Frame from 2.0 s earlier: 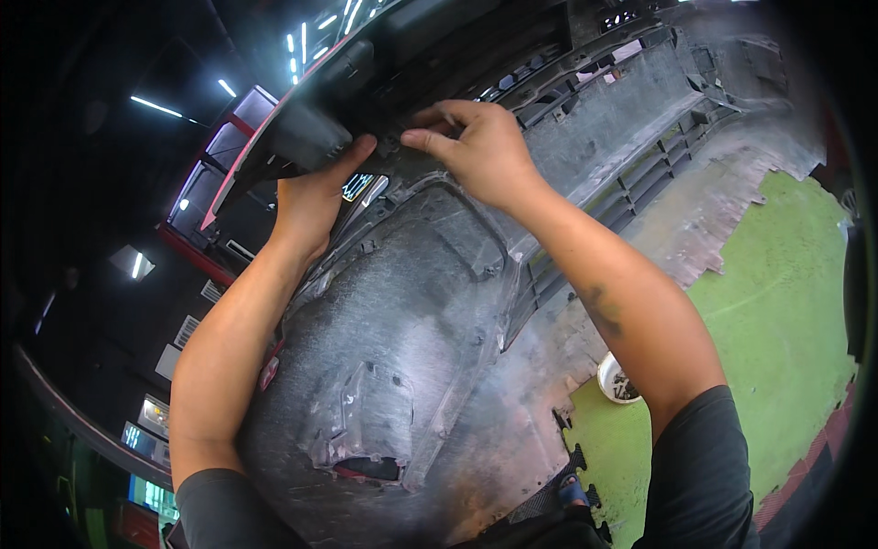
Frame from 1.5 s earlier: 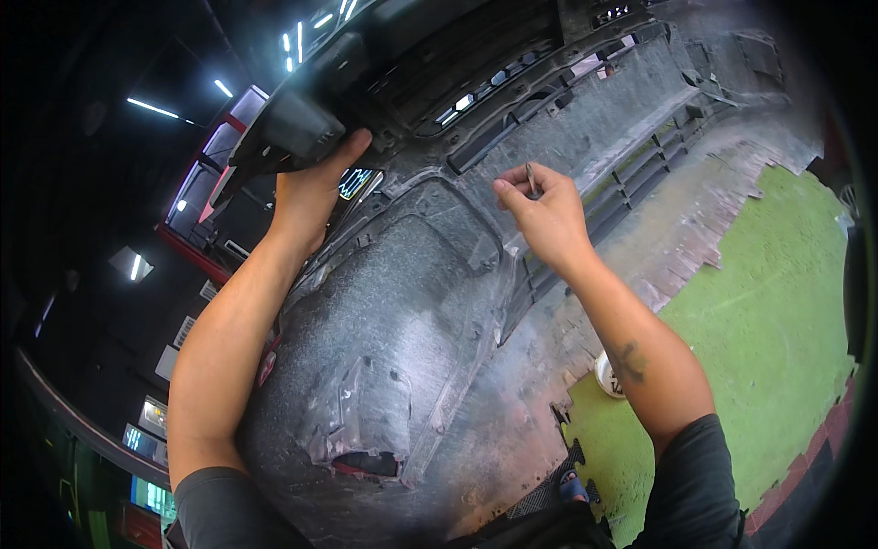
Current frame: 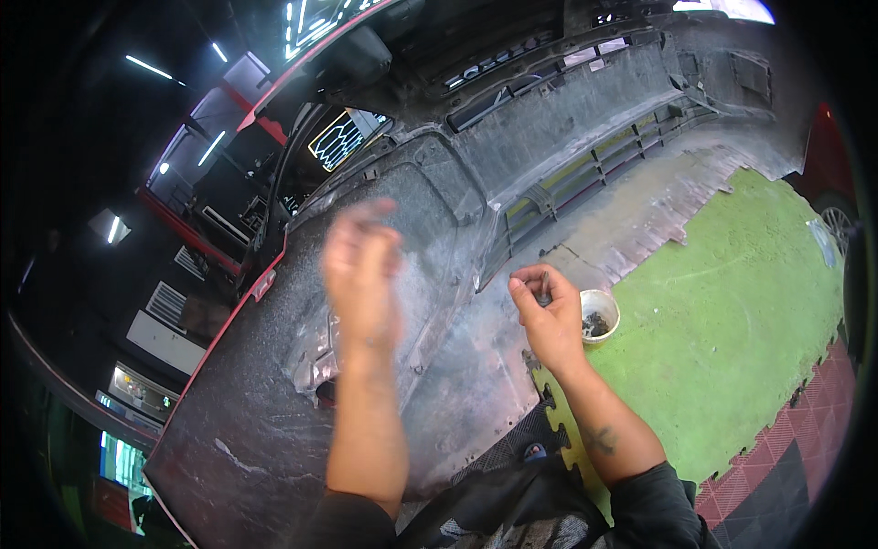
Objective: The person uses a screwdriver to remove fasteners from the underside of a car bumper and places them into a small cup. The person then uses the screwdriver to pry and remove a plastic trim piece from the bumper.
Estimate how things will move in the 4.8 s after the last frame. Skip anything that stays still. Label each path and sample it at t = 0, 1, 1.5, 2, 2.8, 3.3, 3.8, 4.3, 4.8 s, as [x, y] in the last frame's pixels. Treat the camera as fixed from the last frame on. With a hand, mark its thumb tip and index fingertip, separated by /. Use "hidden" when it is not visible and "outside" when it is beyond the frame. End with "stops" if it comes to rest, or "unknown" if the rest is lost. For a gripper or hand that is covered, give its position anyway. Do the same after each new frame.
stubby yellow and black screwdriver: [543, 291] [551, 329] [529, 345] [534, 348] [536, 340] [548, 338] [550, 334] [545, 332] [467, 176]
left hand: [387, 235]/[385, 205] [512, 324]/[523, 319] [492, 318]/[496, 319] [496, 321]/[503, 321] [506, 307]/[512, 303] [372, 152]/[364, 139] [358, 161]/[367, 152] [360, 156]/[366, 152] [377, 165]/[385, 159]
right hand: [512, 284]/[514, 280] [521, 326]/[523, 316] [521, 356]/[515, 328] [529, 353]/[518, 329] [524, 344]/[521, 305] [533, 340]/[534, 302] [538, 336]/[539, 300] [534, 334]/[535, 299] [456, 182]/[457, 158]

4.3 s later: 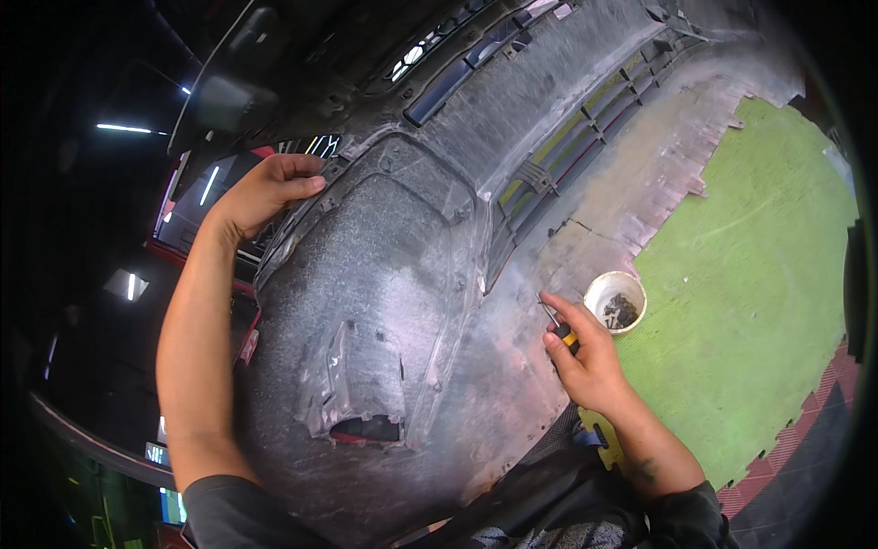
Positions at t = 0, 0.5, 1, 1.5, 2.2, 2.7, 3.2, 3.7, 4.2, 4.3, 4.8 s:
stubby yellow and black screwdriver: [564, 334] [445, 170] [424, 153] [427, 141] [424, 148] [436, 142] [440, 140] [432, 149] [420, 157] hidden hidden
left hand: [321, 180]/[331, 171] [342, 184]/[354, 172] [336, 180]/[351, 187] [342, 187]/[355, 169] [344, 182]/[347, 185] [347, 179]/[352, 179] [351, 178]/[359, 176] [347, 181]/[350, 183] [342, 185]/[345, 188] [346, 180]/[349, 183] [339, 178]/[338, 182]
right hand: [551, 337]/[547, 297] [434, 180]/[430, 152] [425, 168]/[419, 149] [428, 156]/[418, 129] [428, 161]/[441, 145] [425, 148]/[454, 138] [429, 148]/[459, 135] [420, 153]/[445, 128] [423, 169]/[441, 142] [427, 161]/[434, 133] [424, 165]/[431, 153]

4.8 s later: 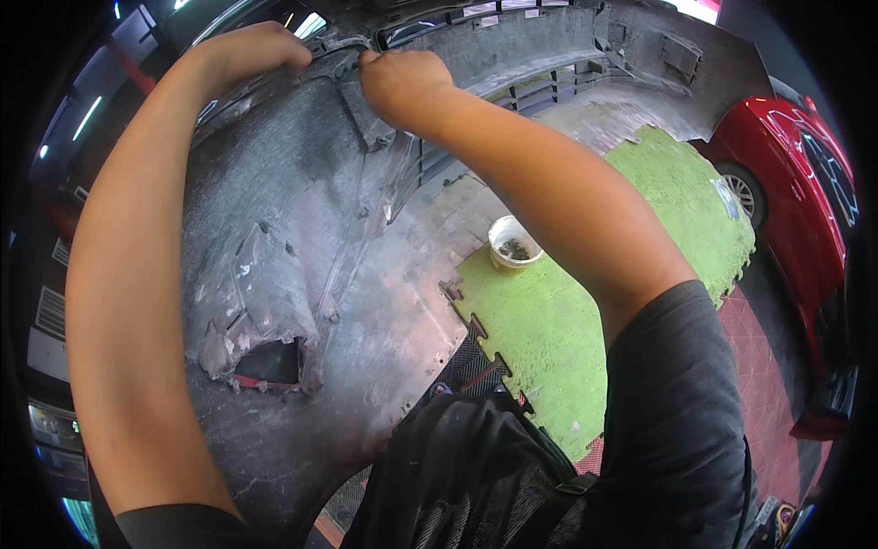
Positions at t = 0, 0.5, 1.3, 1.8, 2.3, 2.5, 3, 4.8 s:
stubby yellow and black screwdriver: hidden hidden [531, 296] [533, 298] [528, 294] [525, 292] [530, 289] [504, 203]
small white plastic cup of fasteners: [514, 243] [514, 243] [520, 251] [524, 258] [523, 253] [519, 252] [521, 258] [490, 260]
left hand: [291, 69]/[283, 75] [291, 78]/[286, 53] [262, 93]/[258, 55] [489, 240]/[485, 240] [501, 266]/[500, 264] [509, 273]/[506, 268] [514, 271]/[509, 267] [445, 195]/[431, 192]
right hand: [375, 83]/[380, 76] [387, 86]/[391, 70] [530, 292]/[529, 276] [529, 294]/[530, 280] [525, 288]/[523, 275] [528, 288]/[524, 274] [529, 285]/[526, 272] [461, 193]/[464, 176]

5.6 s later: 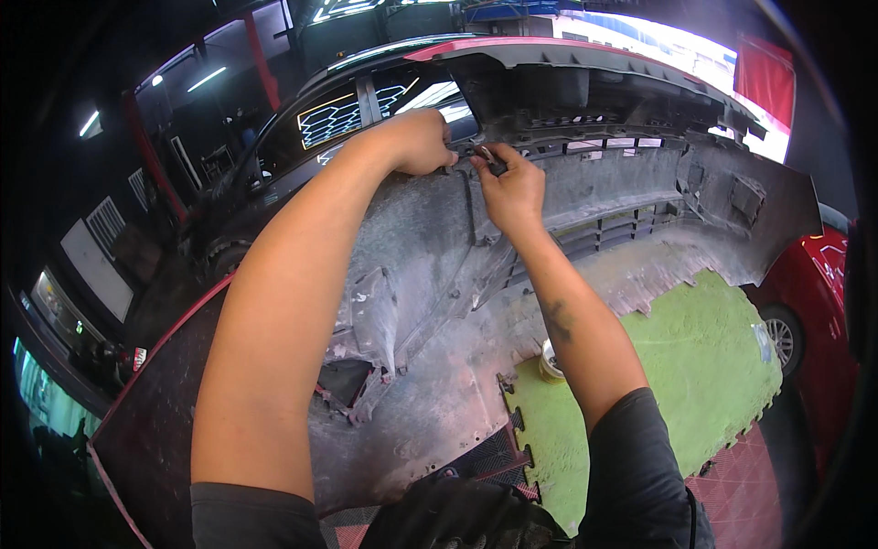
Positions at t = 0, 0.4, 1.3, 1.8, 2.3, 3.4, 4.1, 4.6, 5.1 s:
stubby yellow and black screwdriver: [492, 162] [487, 163] [488, 163] [479, 162] [487, 169] [474, 168] [484, 163] [513, 169] [501, 166]
left hand: [453, 162]/[438, 150] [451, 163]/[442, 154] [444, 175]/[452, 145] [442, 173]/[452, 144] [443, 175]/[451, 146] [441, 172]/[454, 149] [444, 174]/[454, 147] [447, 177]/[456, 143] [446, 174]/[454, 140]
right hand: [475, 158]/[482, 149] [473, 159]/[478, 150] [468, 157]/[483, 156] [465, 153]/[480, 158] [465, 163]/[482, 163] [466, 164]/[477, 154] [469, 156]/[479, 155] [517, 180]/[516, 154] [515, 171]/[502, 153]

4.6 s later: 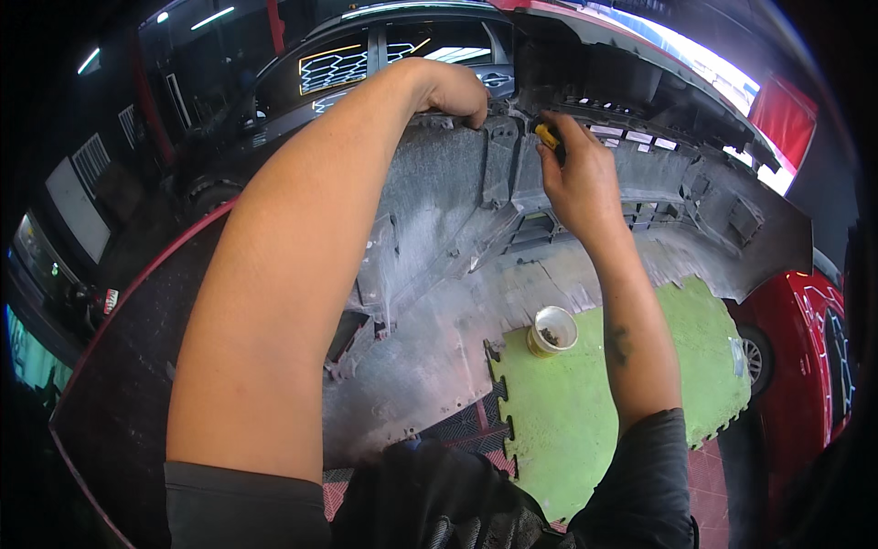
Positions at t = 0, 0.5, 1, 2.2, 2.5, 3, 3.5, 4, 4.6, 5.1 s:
stubby yellow and black screwdriver: [547, 136] [537, 130] [526, 120] [547, 125] [541, 126] [533, 126] [524, 127] [533, 123] [525, 111] hidden
right hand: [549, 147]/[553, 122] [549, 138]/[540, 118] [552, 136]/[543, 120] [523, 126]/[549, 120] [515, 133]/[536, 114] [530, 132]/[534, 114] [516, 125]/[533, 117] [523, 105]/[523, 125] [514, 115]/[523, 116] [515, 131]/[522, 118]

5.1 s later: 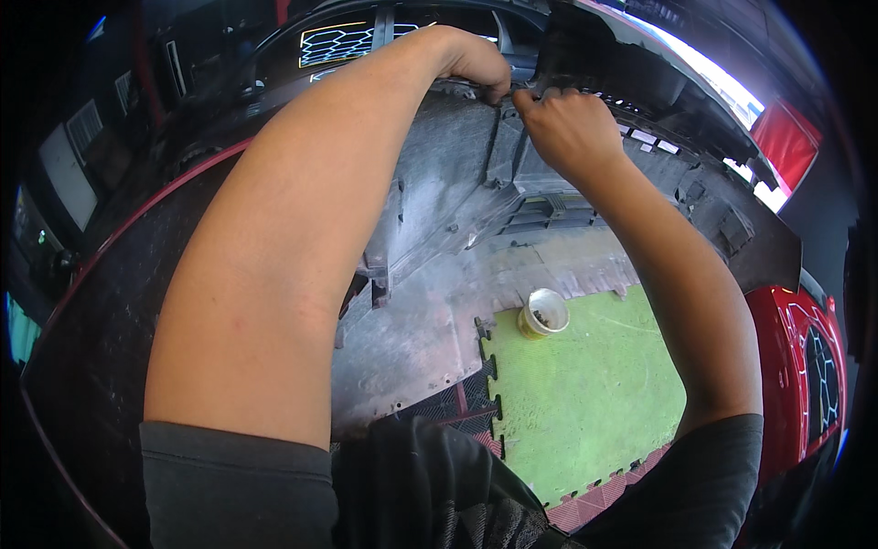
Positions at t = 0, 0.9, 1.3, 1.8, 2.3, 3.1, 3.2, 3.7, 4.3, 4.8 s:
left hand: [491, 99]/[494, 90] [493, 100]/[499, 88] [482, 96]/[480, 74] [468, 80]/[459, 74] [578, 202]/[572, 185] [542, 319]/[544, 310] [543, 323]/[544, 316] [534, 330]/[533, 329] [531, 327]/[528, 326] [531, 325]/[527, 324]
right hand: [531, 115]/[540, 103] [525, 105]/[537, 109] [563, 146]/[567, 152] [554, 361]/[561, 354] [541, 349]/[555, 333] [530, 365]/[541, 344] [530, 365]/[541, 343] [532, 358]/[549, 338] [531, 353]/[552, 332] [531, 351]/[553, 330]

